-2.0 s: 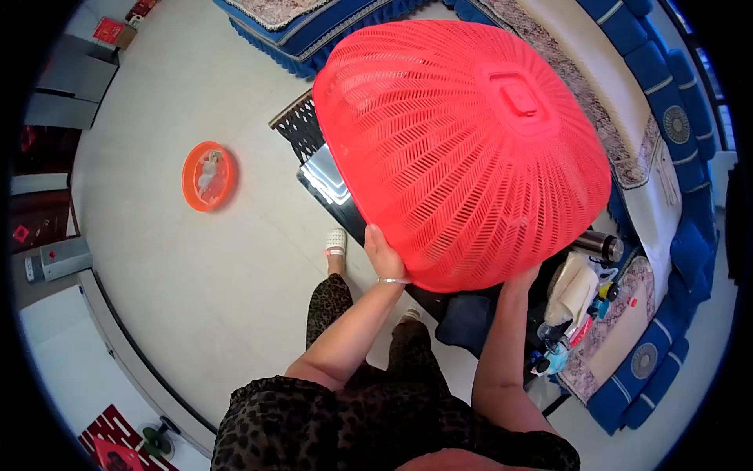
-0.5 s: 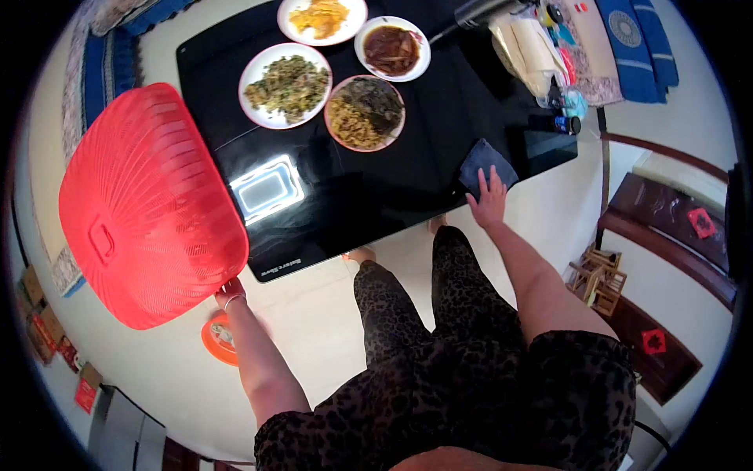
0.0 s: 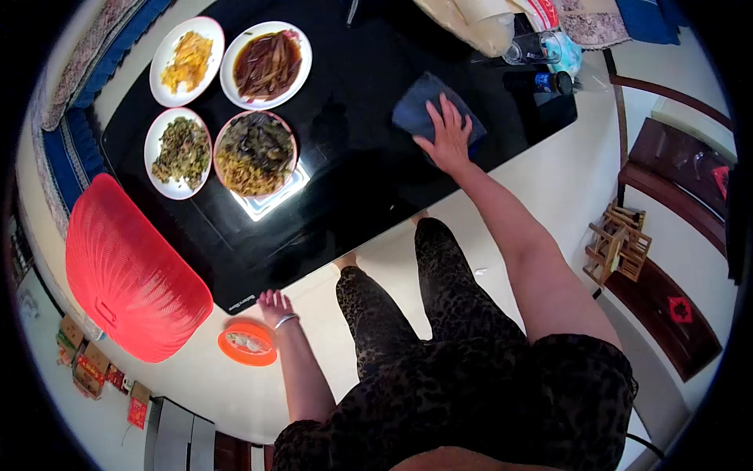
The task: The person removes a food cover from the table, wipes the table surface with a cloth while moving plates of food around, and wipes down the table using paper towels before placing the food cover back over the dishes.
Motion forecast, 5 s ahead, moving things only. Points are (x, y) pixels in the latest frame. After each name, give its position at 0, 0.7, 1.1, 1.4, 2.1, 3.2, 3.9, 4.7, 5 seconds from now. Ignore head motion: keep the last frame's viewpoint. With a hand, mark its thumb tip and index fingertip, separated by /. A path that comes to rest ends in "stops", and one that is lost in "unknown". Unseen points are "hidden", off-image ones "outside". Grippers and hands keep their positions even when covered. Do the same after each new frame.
gray and blue cleaning cloth: (435, 114) (440, 101) outside outside outside (347, 58) (386, 57) (435, 92) (430, 153)
white plate of brown braised strips: (266, 65) (266, 65) (263, 62) (273, 46) (263, 102) (259, 93) (286, 70) (332, 44) (371, 46)
left hand: (256, 297)/(262, 291) (311, 101)/(310, 107) (288, 84)/(284, 85) (304, 73)/(288, 76) (285, 148)/(279, 148) (276, 144)/(269, 144) (300, 114)/(292, 113) (342, 79)/(331, 79) (382, 79)/(375, 79)
right hand: (415, 140)/(428, 105) (418, 145)/(401, 117) (339, 44)/(334, 15) (319, 32)/(315, 4) (262, 34)/(246, 18) (349, 125)/(322, 102) (370, 120)/(348, 96) (427, 135)/(415, 104) (419, 192)/(404, 167)

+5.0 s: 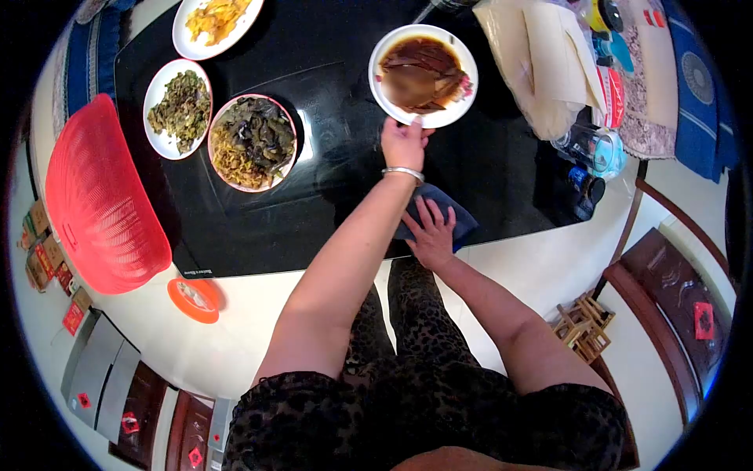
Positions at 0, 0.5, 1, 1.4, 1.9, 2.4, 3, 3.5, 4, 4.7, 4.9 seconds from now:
gray and blue cleaning cloth: (434, 218) (359, 157) (363, 153) (304, 72) (309, 149) (305, 89) outside (242, 23) (286, 113) (276, 113) (285, 91)
bowl of dark and yellow vegetables: (252, 142) (252, 142) (255, 142) (248, 196) (230, 216) stops
white plate of fried eggs: (218, 19) (218, 19) (218, 19) (218, 19) (218, 19) (223, 15) (211, 6) (139, 53) (151, 102) (144, 145) (145, 150)
left hand: (418, 116)/(411, 111) (247, 200)/(234, 195) (235, 183)/(243, 177) (236, 233)/(243, 228) (200, 247)/(198, 238) (225, 44)/(234, 44) (198, 40)/(205, 35) (135, 94)/(139, 86) (152, 159)/(156, 153) (157, 204)/(158, 197) (159, 209)/(161, 201)
right hand: (408, 240)/(402, 213) (339, 180)/(341, 142) (352, 180)/(352, 146) (288, 90)/(292, 56) (307, 184)/(289, 150) (293, 119)/(291, 79) outside (230, 45)/(218, 26) (287, 151)/(263, 117) (279, 130)/(280, 103) (298, 66)/(294, 71)

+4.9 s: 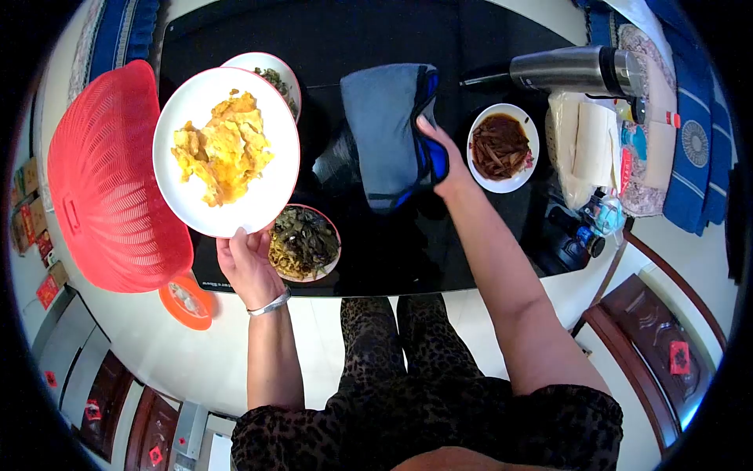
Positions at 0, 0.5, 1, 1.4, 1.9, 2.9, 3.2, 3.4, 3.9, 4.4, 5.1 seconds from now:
gray and blue cleaning cloth: (394, 133) (391, 91) (370, 41) (399, 184) (428, 160) (465, 267) (435, 267) (425, 262) (346, 200) (358, 258) (333, 242)
bowl of dark and yellow vegetables: (301, 243) (301, 243) (301, 243) (301, 243) (301, 243) (301, 243) (293, 245) (292, 249) (253, 272) (229, 279) (229, 279)
white plate of fried eggs: (226, 152) (219, 151) (215, 149) (264, 131) (372, 94) (416, 108) stops
white plate of green vegetables: (268, 82) (268, 82) (268, 82) (268, 82) (268, 82) (268, 82) (268, 82) (268, 82) (268, 82) (268, 82) (226, 120)
left hand: (235, 226)/(234, 215) (229, 228)/(227, 218) (224, 223)/(223, 215) (260, 210)/(258, 199) (350, 151)/(347, 143) (353, 271)/(355, 261) (297, 282)/(299, 272) (297, 273)/(298, 267) (253, 290)/(255, 284) (211, 303)/(212, 295) (240, 148)/(240, 139)
right hand: (421, 118)/(400, 114) (350, 99)/(356, 65) (327, 46)/(324, 19) (369, 210)/(363, 180) (379, 174)/(376, 143) (440, 286)/(440, 267) (408, 283)/(407, 262) (397, 276)/(397, 255) (317, 211)/(315, 182) (334, 268)/(331, 245) (308, 253)/(305, 228)

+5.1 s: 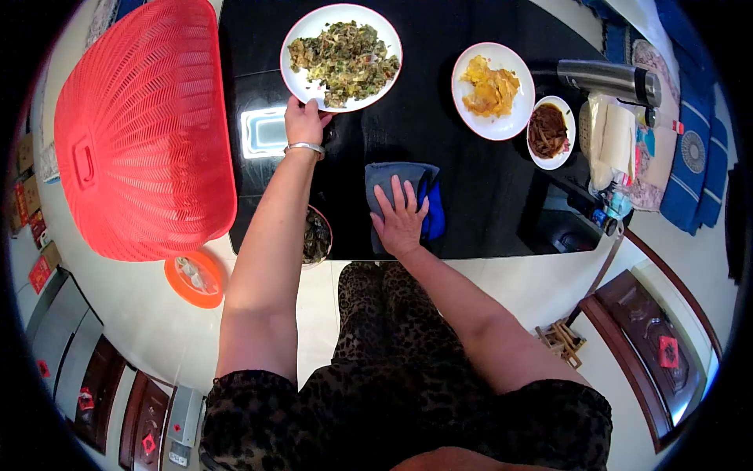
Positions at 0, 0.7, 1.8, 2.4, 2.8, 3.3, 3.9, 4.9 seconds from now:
gray and blue cleaning cloth: (404, 204) (392, 88) outside (285, 7) outside (301, 37) (390, 19) (438, 210)
white plate of green vegetables: (341, 58) (265, 154) (264, 159) (267, 162) (264, 159) (263, 155) (286, 103) (352, 32)
left hand: (314, 99)/(310, 91) (247, 220)/(248, 210) (248, 222)/(246, 207) (251, 224)/(250, 210) (250, 222)/(249, 208) (248, 220)/(248, 209) (261, 167)/(263, 157) (425, 107)/(421, 109)
right hand: (374, 215)/(377, 188) (357, 103)/(357, 71) outside (259, 27)/(246, 12) outside (276, 61)/(265, 43) (353, 25)/outside (408, 224)/(411, 200)

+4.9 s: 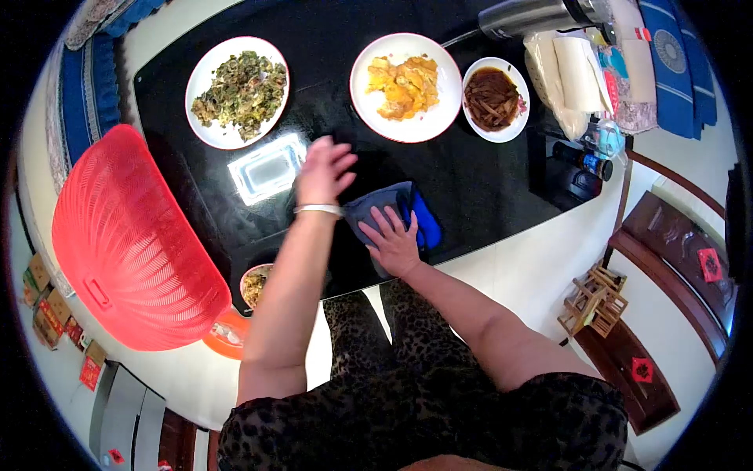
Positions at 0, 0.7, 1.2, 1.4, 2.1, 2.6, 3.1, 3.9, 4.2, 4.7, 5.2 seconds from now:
gray and blue cleaning cloth: (393, 224) (488, 204) (530, 165) (531, 166) (480, 178) (278, 185) (366, 210) (395, 259) (348, 263) (328, 261) (242, 234)
white plate of brown braised strips: (495, 99) (495, 99) (491, 99) (484, 106) (392, 238) (328, 296) (294, 271) (321, 187) stops
bowl of dark and yellow vegetables: (258, 286) (258, 286) (258, 286) (258, 286) (258, 286) (258, 286) (258, 286) (258, 286) (258, 286) (263, 302) (260, 317)
white plate of fried eggs: (405, 87) (369, 76) stops
left hand: (324, 139)/(330, 138) (327, 112)/(337, 116) (467, 116)/(464, 122) (455, 125)/(453, 129) (365, 273)/(365, 264) (321, 329)/(321, 317) (288, 306)/(292, 295) (319, 234)/(321, 227) (306, 324)/(306, 321) (289, 312)/(289, 307) (277, 330)/(279, 323)
right hand: (369, 246)/(360, 224) (464, 211)/(471, 188) (512, 159)/(525, 140) (513, 159)/(525, 140) (457, 189)/(457, 164) (272, 219)/(249, 205) (354, 252)/(333, 239) (382, 282)/(369, 267) (344, 284)/(323, 273) (326, 281)/(303, 270) (240, 249)/(218, 238)

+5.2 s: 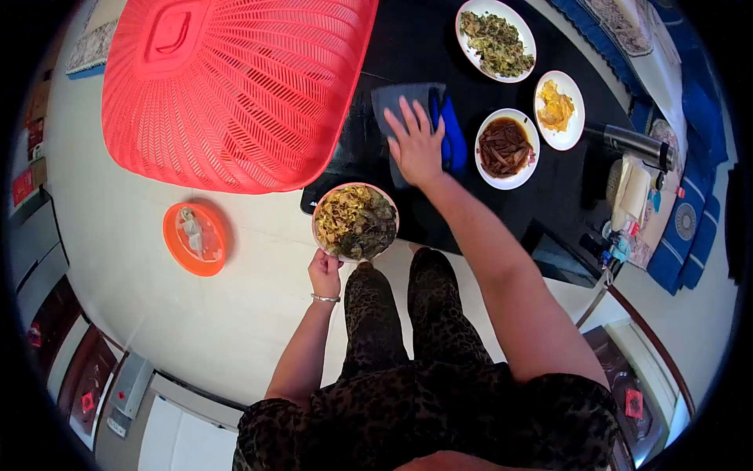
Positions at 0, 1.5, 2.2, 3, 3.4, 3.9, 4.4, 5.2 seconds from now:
red plastic mesh food cover: (233, 82) (233, 82) (233, 82) (169, 89) (136, 99) (149, 103) (172, 90) (176, 81)
gray and blue cleaning cloth: (418, 130) (476, 257) (406, 243) (293, 117) (294, 30) (263, 105) (280, 201) (357, 219)
bowl of dark and yellow vegetables: (355, 221) (354, 219) (469, 189) stops
left hand: (332, 251)/(336, 246) (321, 228)/(324, 225) (410, 198)/(408, 190) (186, 178)/(201, 167) (142, 189)/(152, 178) (155, 176)/(166, 166) (191, 164)/(202, 152) (190, 163)/(213, 147)
right hand: (391, 141)/(388, 113) (468, 247)/(484, 238) (374, 252)/(380, 231) (269, 124)/(267, 100) (268, 26)/(276, 6) (231, 120)/(229, 99) (267, 226)/(250, 211) (348, 243)/(327, 229)

